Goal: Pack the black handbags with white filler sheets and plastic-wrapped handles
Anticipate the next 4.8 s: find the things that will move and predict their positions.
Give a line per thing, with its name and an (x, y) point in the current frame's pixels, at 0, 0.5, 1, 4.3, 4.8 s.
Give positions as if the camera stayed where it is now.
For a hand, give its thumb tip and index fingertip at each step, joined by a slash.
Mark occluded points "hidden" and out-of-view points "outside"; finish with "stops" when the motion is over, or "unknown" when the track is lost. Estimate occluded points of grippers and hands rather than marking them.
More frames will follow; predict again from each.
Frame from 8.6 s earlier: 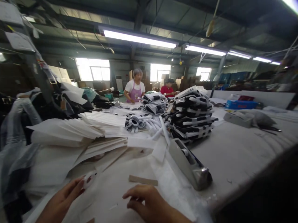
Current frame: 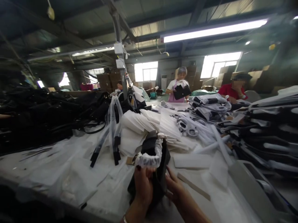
black handbag with gold buckle and wrapped handle: (151, 170) (147, 172) (160, 171) (158, 177) (157, 177)
white foam ring: hidden (168, 204) (193, 196) (194, 201) (194, 201)
left hand: (145, 157)/(144, 172) (142, 185)/(128, 166) (156, 193)/(141, 171) (140, 207)/(144, 198) (145, 202)/(148, 201)
right hand: (168, 171)/(167, 165) (170, 214)/(164, 195) (194, 199)/(189, 183) (147, 215)/(151, 221) (146, 215)/(149, 221)

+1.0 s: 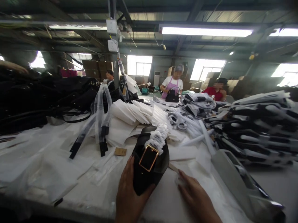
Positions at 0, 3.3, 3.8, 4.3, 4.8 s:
clear plastic strap sleeve: hidden (135, 192) (132, 196) (115, 211) outside
left hand: (146, 181)/(132, 160) (129, 195)/(133, 186) (135, 190)/(138, 189) (122, 209)/(115, 206) outside
right hand: (182, 184)/(178, 170) (138, 202)/(140, 209) (137, 203)/(138, 209) unknown

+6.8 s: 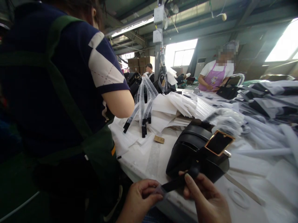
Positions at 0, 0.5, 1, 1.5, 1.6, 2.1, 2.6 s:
clear plastic strap sleeve: (159, 190) (159, 190) (161, 192) (166, 191) (169, 189) (179, 182) (179, 178)
left hand: (163, 197)/(161, 189) (162, 200)/(159, 189) (165, 197)/(162, 189) (168, 195)/(166, 189) (170, 189)/(168, 185) (189, 167)/(188, 169) (184, 154)/(186, 156)
right hand: (185, 175)/(181, 173) (188, 174)/(184, 173) (184, 175)/(181, 174) (183, 177)/(181, 176) (181, 177)/(179, 177) (195, 177)/(187, 174) (187, 168)/(184, 177)

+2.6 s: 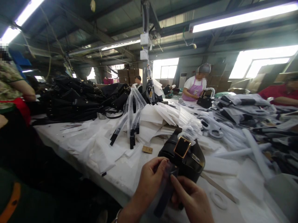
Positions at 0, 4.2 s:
black handbag with gold buckle and wrapped handle: (183, 160) (179, 166)
left hand: (167, 162)/(170, 164) (170, 189)/(164, 182)
right hand: (170, 177)/(169, 186) (180, 186)/(178, 201)

